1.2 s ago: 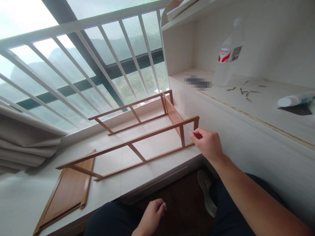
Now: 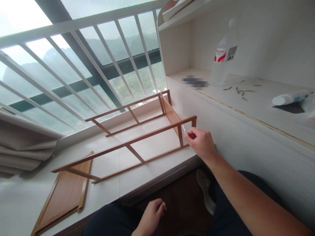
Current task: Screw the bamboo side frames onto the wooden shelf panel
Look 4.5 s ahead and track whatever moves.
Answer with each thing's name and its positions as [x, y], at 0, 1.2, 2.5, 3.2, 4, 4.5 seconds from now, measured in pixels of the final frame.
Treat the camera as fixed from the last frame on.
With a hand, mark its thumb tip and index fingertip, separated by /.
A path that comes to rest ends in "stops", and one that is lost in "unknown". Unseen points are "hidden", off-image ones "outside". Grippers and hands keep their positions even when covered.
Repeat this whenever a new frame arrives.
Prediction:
right hand: [186, 132]/[190, 139] [187, 131]/[191, 136] [188, 130]/[190, 133] [187, 130]/[191, 132] [186, 130]/[187, 135] [186, 133]/[189, 139]

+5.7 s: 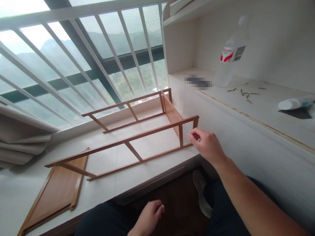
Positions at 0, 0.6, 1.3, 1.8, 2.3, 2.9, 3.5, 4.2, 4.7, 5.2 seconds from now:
left hand: [163, 205]/[163, 215] [172, 214]/[172, 223] stops

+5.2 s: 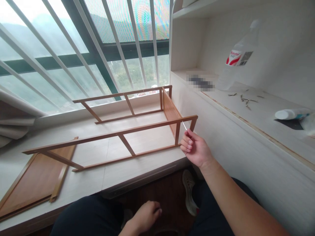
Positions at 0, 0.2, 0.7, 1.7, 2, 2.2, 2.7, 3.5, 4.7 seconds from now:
small metal hex key: [185, 127] [184, 128] [181, 131] [185, 127] stops
right hand: [186, 129]/[186, 135] [186, 129]/[186, 135] [182, 136]/[183, 141] [187, 131]/[187, 137] [187, 131]/[187, 137] [186, 131]/[186, 137] [185, 131]/[185, 137] [184, 131]/[184, 137] [185, 129]/[183, 135]

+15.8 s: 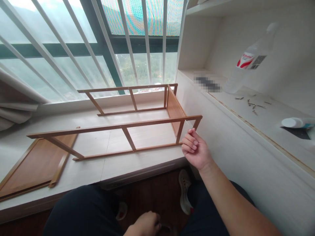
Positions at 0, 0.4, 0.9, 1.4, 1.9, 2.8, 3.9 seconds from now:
small metal hex key: [190, 125] [182, 131] [174, 138] [171, 144] [160, 158] [167, 148] [193, 127]
left hand: [158, 226]/[159, 230] [159, 224]/[159, 228] [159, 224]/[160, 227] [159, 222]/[160, 227] [157, 157]/[160, 173] [172, 146]/[169, 160] [147, 215]/[138, 226]
right hand: [190, 129]/[190, 135] [185, 135]/[185, 138] [180, 141]/[180, 144] [174, 145]/[176, 148] [164, 160]/[167, 163] [171, 152]/[174, 158] [194, 128]/[195, 137]

